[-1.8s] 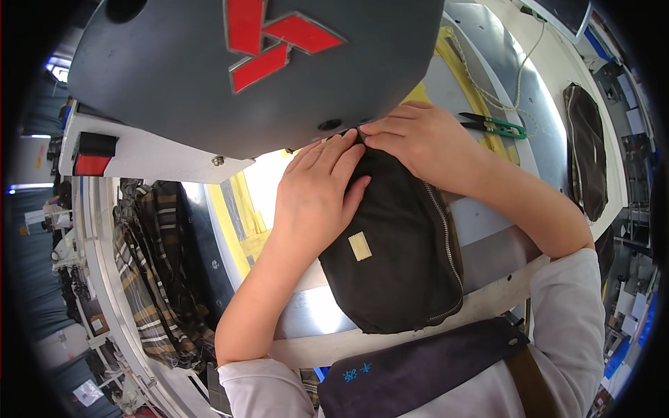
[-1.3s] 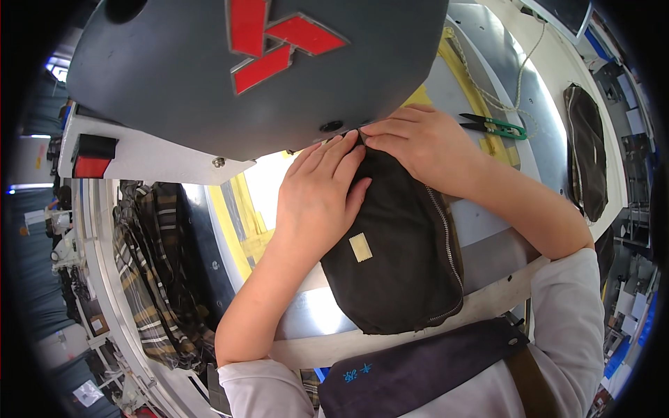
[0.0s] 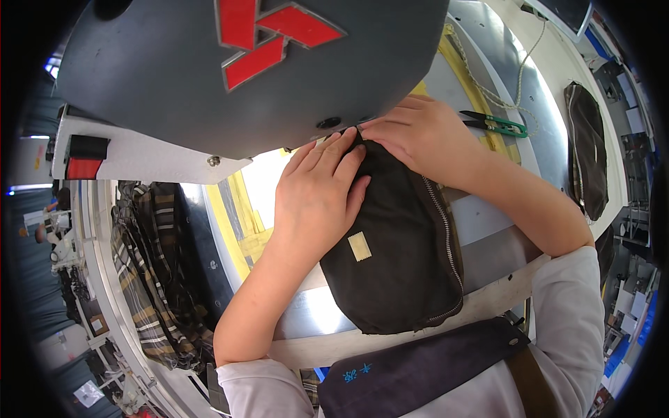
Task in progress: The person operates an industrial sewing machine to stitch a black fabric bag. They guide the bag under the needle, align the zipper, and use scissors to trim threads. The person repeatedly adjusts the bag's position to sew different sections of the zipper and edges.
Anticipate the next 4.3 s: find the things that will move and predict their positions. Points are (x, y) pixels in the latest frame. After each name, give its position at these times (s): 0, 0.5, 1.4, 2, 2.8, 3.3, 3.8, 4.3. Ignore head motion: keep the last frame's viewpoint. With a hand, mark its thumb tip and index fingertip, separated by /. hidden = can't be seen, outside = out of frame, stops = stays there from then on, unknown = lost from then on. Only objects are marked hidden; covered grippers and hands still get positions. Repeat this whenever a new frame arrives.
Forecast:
left hand: (359, 177)/(358, 152) (359, 178)/(358, 148) (358, 181)/(353, 143) (359, 181)/(354, 143) (355, 181)/(350, 144) (355, 174)/(348, 138) (354, 169)/(346, 135) (365, 181)/(356, 145)
right hand: (383, 141)/(374, 131) (394, 159)/(374, 137) (395, 165)/(377, 140) (394, 165)/(378, 140) (394, 161)/(378, 140) (393, 154)/(376, 132) (391, 149)/(375, 128) (401, 159)/(381, 137)

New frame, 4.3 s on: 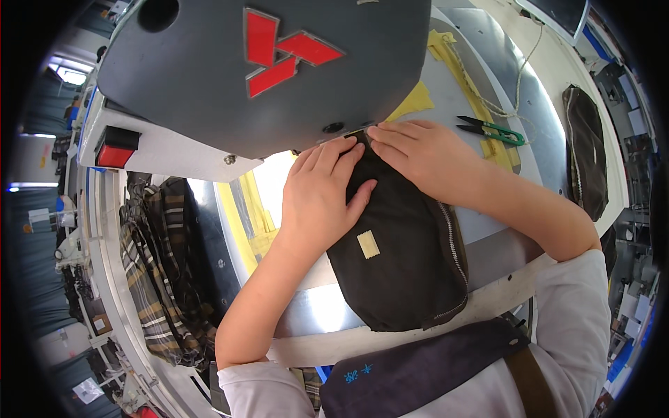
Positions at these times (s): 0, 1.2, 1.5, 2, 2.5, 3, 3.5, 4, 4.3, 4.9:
black zippered fabric bag: (397, 240) (398, 239) (397, 237) (392, 225) (394, 228) (378, 244) (382, 285) stops
green thread snips: (492, 131) (492, 131) (492, 131) (492, 131) (492, 131) (492, 131) (492, 131) (464, 129) (390, 176) (377, 162)
left hand: (366, 183)/(358, 149) (365, 184)/(356, 151) (364, 182)/(355, 149) (356, 171)/(346, 141) (358, 172)/(348, 142) (335, 163)/(320, 151) (361, 216)/(362, 198) (361, 221)/(365, 210) (361, 222)/(365, 213) (365, 219)/(364, 214)
right hand: (400, 163)/(382, 141) (399, 164)/(384, 144) (399, 161)/(383, 141) (394, 148)/(377, 129) (396, 151)/(374, 130) (382, 166)/(374, 152) (408, 230)/(394, 218) (470, 140)/(462, 120) (400, 183)/(400, 162) (385, 169)/(394, 155)

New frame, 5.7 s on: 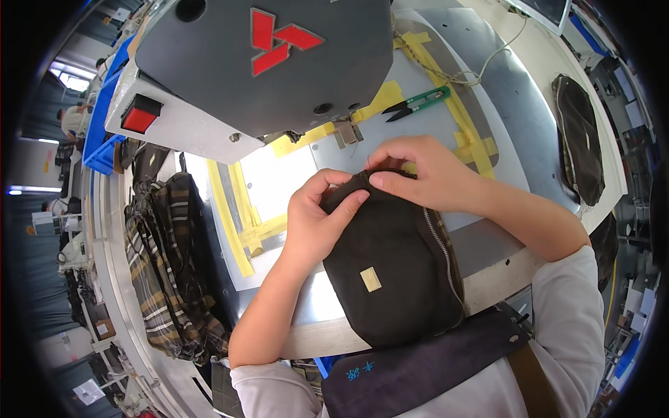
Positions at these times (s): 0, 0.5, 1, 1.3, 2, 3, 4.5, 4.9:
left hand: (363, 194)/(354, 189) (346, 220)/(350, 225) (371, 211)/(366, 200) (366, 204)/(362, 196) (354, 190)/(355, 196) (360, 196)/(354, 196) (380, 195)/(376, 185) (381, 193)/(374, 186)
right hand: (376, 181)/(373, 175) (392, 221)/(396, 215) (379, 194)/(377, 188) (375, 190)/(373, 182) (372, 192)/(373, 185) (376, 191)/(376, 187) (394, 175)/(395, 170) (395, 171)/(394, 165)

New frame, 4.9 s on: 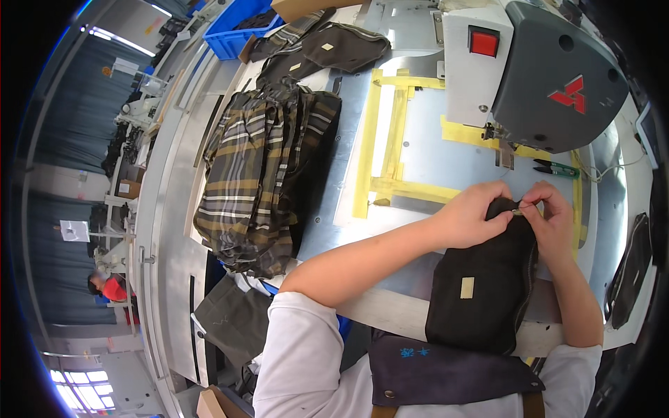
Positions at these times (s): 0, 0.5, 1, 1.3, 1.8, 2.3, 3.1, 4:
black zippered fabric bag: (485, 279) (493, 275) (495, 277) (496, 276) (498, 278) (496, 280) (501, 267) (496, 258)
left hand: (508, 217)/(505, 208) (501, 216)/(500, 207) (499, 210)/(499, 205) (497, 203)/(493, 204) (502, 220)/(494, 214) (501, 222)/(496, 216) (468, 207)/(466, 164) (476, 255)/(469, 227)
right hand: (522, 207)/(526, 202) (521, 203)/(522, 195) (518, 208)/(517, 198) (513, 217)/(515, 200) (513, 210)/(513, 201) (514, 199)/(508, 204) (518, 238)/(513, 206) (552, 201)/(548, 187)

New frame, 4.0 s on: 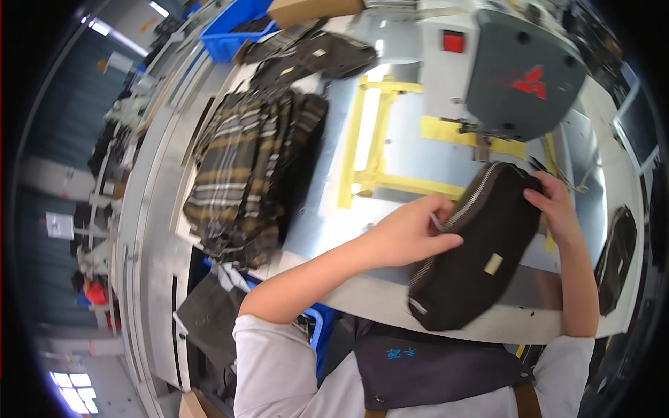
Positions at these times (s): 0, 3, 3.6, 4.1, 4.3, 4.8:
black zippered fabric bag: (476, 247) (440, 266) (442, 268) (446, 263) (441, 262) (472, 253)
gray fabric piece: (207, 322) (152, 356) (144, 357) (231, 313) (242, 323) (241, 303)
left hand: (455, 242)/(448, 218) (118, 351)/(117, 352) (101, 344)/(100, 347) (242, 332)/(229, 320) (243, 323)/(236, 319) (471, 195)/(460, 178)
right hand: (527, 193)/(522, 181) (463, 247)/(462, 245) (460, 247)/(459, 246) (468, 229)/(468, 205) (469, 225)/(467, 194) (492, 212)/(492, 175)

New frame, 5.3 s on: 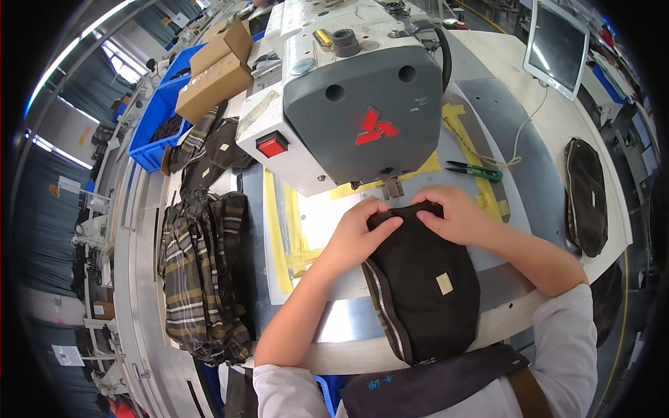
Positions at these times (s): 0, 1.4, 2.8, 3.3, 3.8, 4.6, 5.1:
left hand: (395, 220)/(388, 217) (394, 223)/(393, 219) (396, 222)/(393, 215) (395, 224)/(395, 216) (403, 236)/(405, 234) (394, 231)/(393, 223) (397, 245)/(402, 239)
right hand: (415, 216)/(415, 209) (408, 218)/(405, 214) (418, 218)/(415, 213) (414, 229)/(414, 222) (423, 225)/(419, 217) (411, 231)/(416, 227) (416, 232)/(420, 223)

